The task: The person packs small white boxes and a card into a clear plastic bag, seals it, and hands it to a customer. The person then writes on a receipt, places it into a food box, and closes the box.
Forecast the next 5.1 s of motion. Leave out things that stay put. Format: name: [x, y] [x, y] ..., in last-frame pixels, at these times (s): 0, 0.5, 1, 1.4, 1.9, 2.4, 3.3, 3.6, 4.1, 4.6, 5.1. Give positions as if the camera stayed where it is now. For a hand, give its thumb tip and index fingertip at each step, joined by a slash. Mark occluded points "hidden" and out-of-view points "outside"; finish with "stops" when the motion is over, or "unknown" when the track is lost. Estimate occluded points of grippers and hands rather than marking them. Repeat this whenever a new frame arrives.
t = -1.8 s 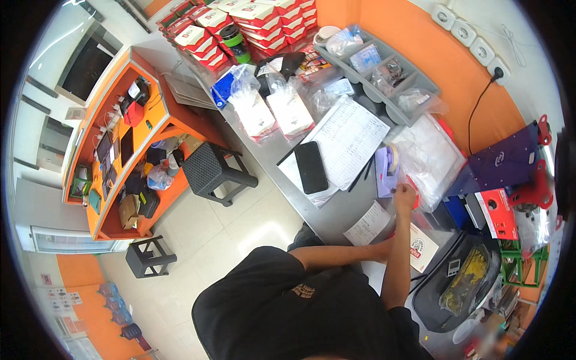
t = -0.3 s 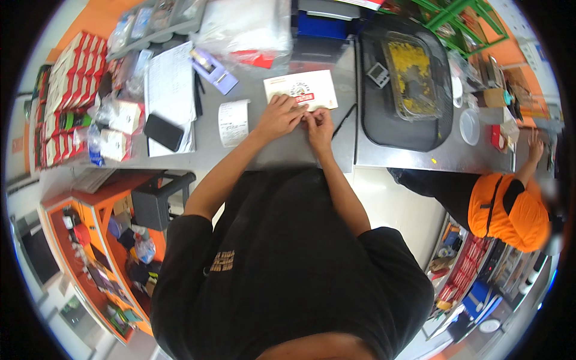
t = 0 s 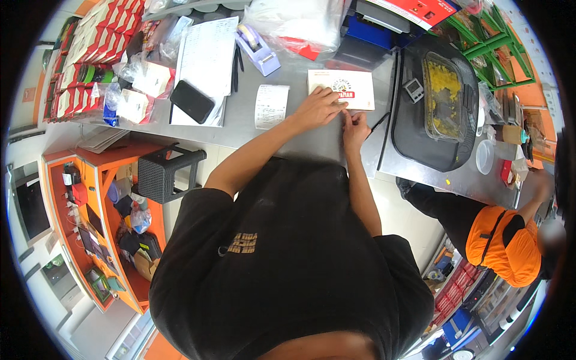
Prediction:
white and red food box: [341, 90] [341, 89] [344, 90] [342, 84] [332, 88] [345, 92] [341, 88] [337, 85] [328, 88] stops
printed paper receipt: [271, 106] [270, 106] [331, 88] [350, 88] [330, 89] [338, 91] [339, 89] [336, 86] [327, 89] stops
left hand: [338, 113]/[347, 105] [267, 113]/[266, 103] [315, 84]/[321, 70] [344, 110]/[348, 95] [333, 110]/[339, 95] [349, 115]/[355, 100] [342, 118]/[348, 99] [353, 112]/[358, 90] [351, 111]/[359, 89] [342, 103]/[344, 87] [371, 138]/[370, 115]
right hand: [346, 111]/[353, 120] [279, 100]/[278, 102] [362, 94]/[369, 91] [363, 98]/[367, 93] [249, 67]/[259, 62] [270, 59]/[274, 62] [376, 91]/[372, 94] [366, 91]/[364, 94] [358, 93]/[359, 98] [372, 112]/[377, 110] [355, 160]/[358, 151]

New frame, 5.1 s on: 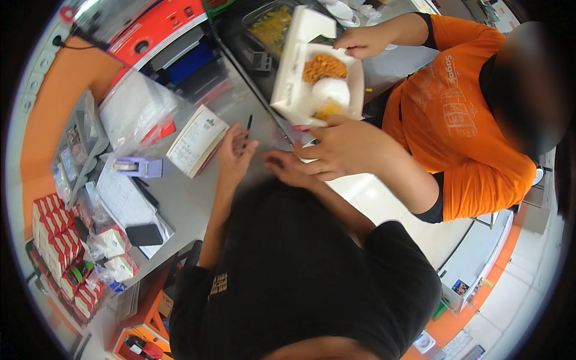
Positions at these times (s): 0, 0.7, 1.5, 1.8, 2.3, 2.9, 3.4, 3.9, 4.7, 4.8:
white and red food box: [320, 79] [223, 160] [185, 211] [197, 208] [194, 210] [190, 210] [187, 216] [186, 218] [178, 216] [179, 216]
left hand: [253, 147]/[239, 128] [182, 197]/[180, 181] [168, 239]/[160, 223] [189, 239]/[166, 221] [180, 236]/[166, 220] [192, 238]/[184, 230] [197, 239]/[191, 234] [197, 237]/[191, 234] [196, 228]/[194, 227] [196, 228]/[194, 227]
right hand: [264, 170]/[260, 160] [240, 181]/[224, 175] [194, 191]/[188, 178] [213, 197]/[206, 182] [211, 198]/[206, 182] [220, 210]/[203, 201] [219, 210]/[201, 202] [220, 209]/[205, 205] [211, 208]/[199, 206] [190, 194]/[184, 189]

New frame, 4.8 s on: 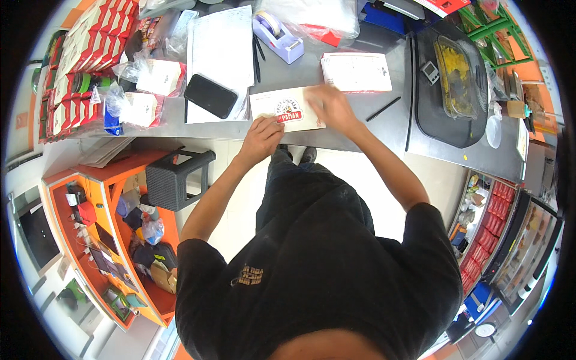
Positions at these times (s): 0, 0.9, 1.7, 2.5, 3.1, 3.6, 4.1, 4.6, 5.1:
white and red food box: [356, 72] [356, 72] [356, 72] [356, 72] [357, 77] [354, 72] [305, 112] stops
printed paper receipt: [356, 71] [356, 71] [356, 71] [356, 71] [354, 77] [353, 72] [302, 117] stops
white and red food box: [288, 110] [294, 111] [295, 107] [287, 98] [303, 111] [305, 125] stops
clear plastic bag: hidden hidden hidden hidden hidden hidden outside [308, 2] outside
left hand: [280, 135]/[281, 132] [292, 136]/[290, 132] [291, 136]/[293, 126] [285, 126]/[288, 109] [313, 106]/[307, 94] [334, 73]/[308, 63] [269, 120]/[263, 123] [249, 109]/[246, 109] outside
right hand: [310, 104]/[308, 94] [308, 59]/[314, 62] [297, 132]/[294, 135] [322, 120]/[326, 122] [374, 70]/[382, 71] [376, 61]/[381, 65] outside [308, 7]/[307, 7] unknown

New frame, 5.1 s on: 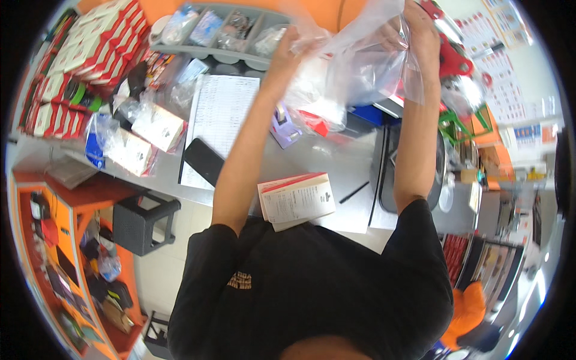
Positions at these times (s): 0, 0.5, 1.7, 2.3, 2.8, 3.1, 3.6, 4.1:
clear plastic bag: [364, 58] [399, 203] [356, 286] [360, 284] [361, 280] [341, 280] [328, 263] [338, 257]
left hand: [313, 44]/[297, 30] [357, 188]/[377, 192] [355, 293]/[351, 290] [353, 291]/[349, 291] [350, 273]/[350, 273] [328, 256]/[330, 257] [321, 249]/[321, 245] [322, 240]/[322, 239]
right hand: [406, 12]/[396, 1] [447, 216]/[446, 207] [353, 296]/[353, 294] [359, 294]/[359, 293] [363, 292]/[362, 288] [363, 294]/[365, 292] [342, 272]/[350, 268] [362, 262]/[369, 259]

